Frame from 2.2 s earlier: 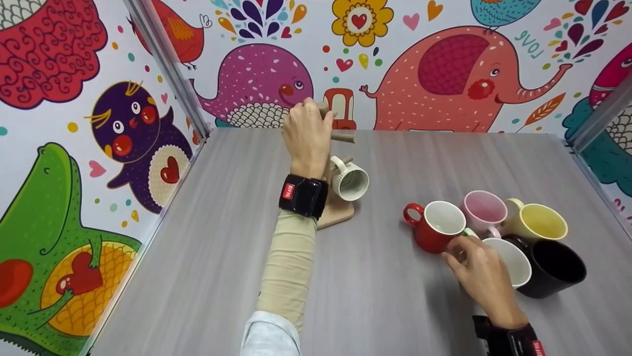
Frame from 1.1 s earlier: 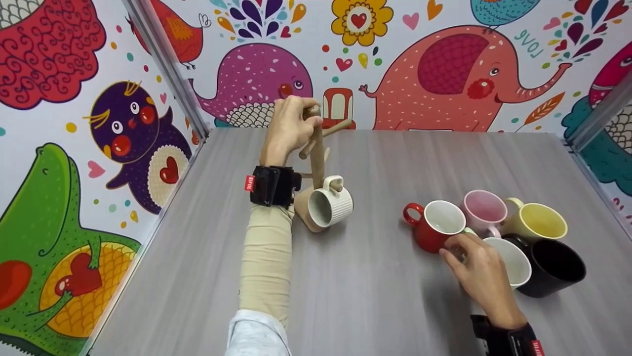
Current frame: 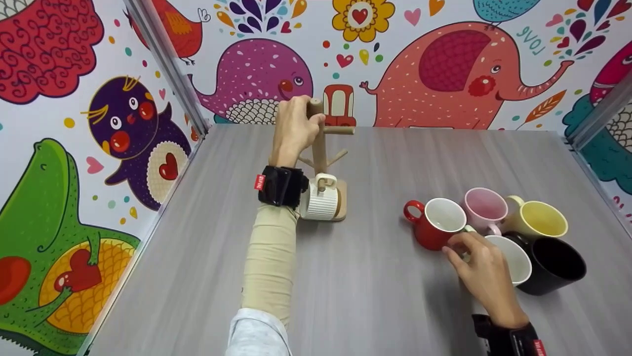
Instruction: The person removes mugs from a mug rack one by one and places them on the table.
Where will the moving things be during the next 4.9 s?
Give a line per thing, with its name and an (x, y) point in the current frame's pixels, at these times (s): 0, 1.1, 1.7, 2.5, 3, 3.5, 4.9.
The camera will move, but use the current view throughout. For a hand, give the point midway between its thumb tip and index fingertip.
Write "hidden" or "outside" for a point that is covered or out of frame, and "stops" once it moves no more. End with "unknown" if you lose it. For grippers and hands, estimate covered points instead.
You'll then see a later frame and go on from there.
white ribbed mug: (320, 201) (313, 200) (311, 197) (311, 197) (311, 197) (309, 199) (310, 210)
left hand: (320, 115) (315, 115) (320, 159) (327, 194) (331, 191) (337, 187) (307, 218)
right hand: (446, 252) (442, 251) (438, 251) (437, 253) (439, 254) (439, 255) (432, 253)

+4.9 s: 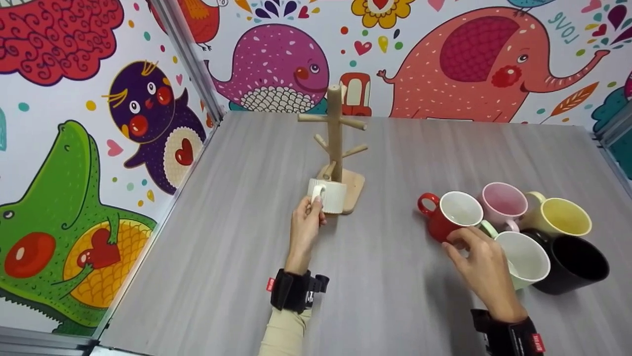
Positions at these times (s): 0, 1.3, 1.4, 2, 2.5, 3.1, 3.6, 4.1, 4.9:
white ribbed mug: (327, 196) (357, 207) (355, 208) (359, 215) (369, 217) (391, 222) (406, 238) (420, 246) (425, 252)
left hand: (320, 206) (321, 218) (320, 218) (322, 219) (331, 223) (353, 228) (370, 238) (383, 247) (388, 249)
right hand: (446, 247) (452, 245) (453, 244) (457, 244) (456, 242) (442, 238) (427, 244) (426, 242) (427, 249)

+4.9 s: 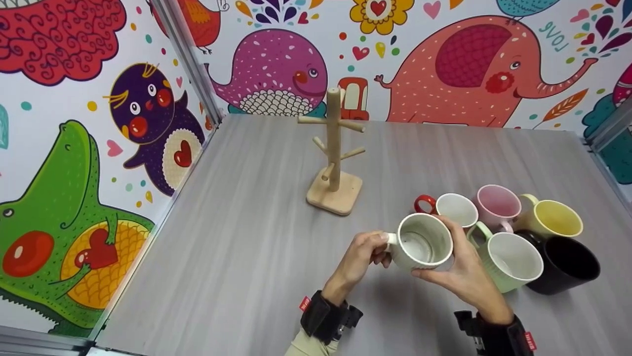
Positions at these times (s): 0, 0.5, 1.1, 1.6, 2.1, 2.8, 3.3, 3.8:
white ribbed mug: (423, 243) (422, 246) (431, 243) (441, 241) (447, 243) (447, 250) stops
left hand: (385, 249) (383, 251) (381, 232) (358, 228) (352, 226) stops
right hand: (423, 248) (421, 250) (430, 249) (440, 247) (447, 248) (451, 256) stops

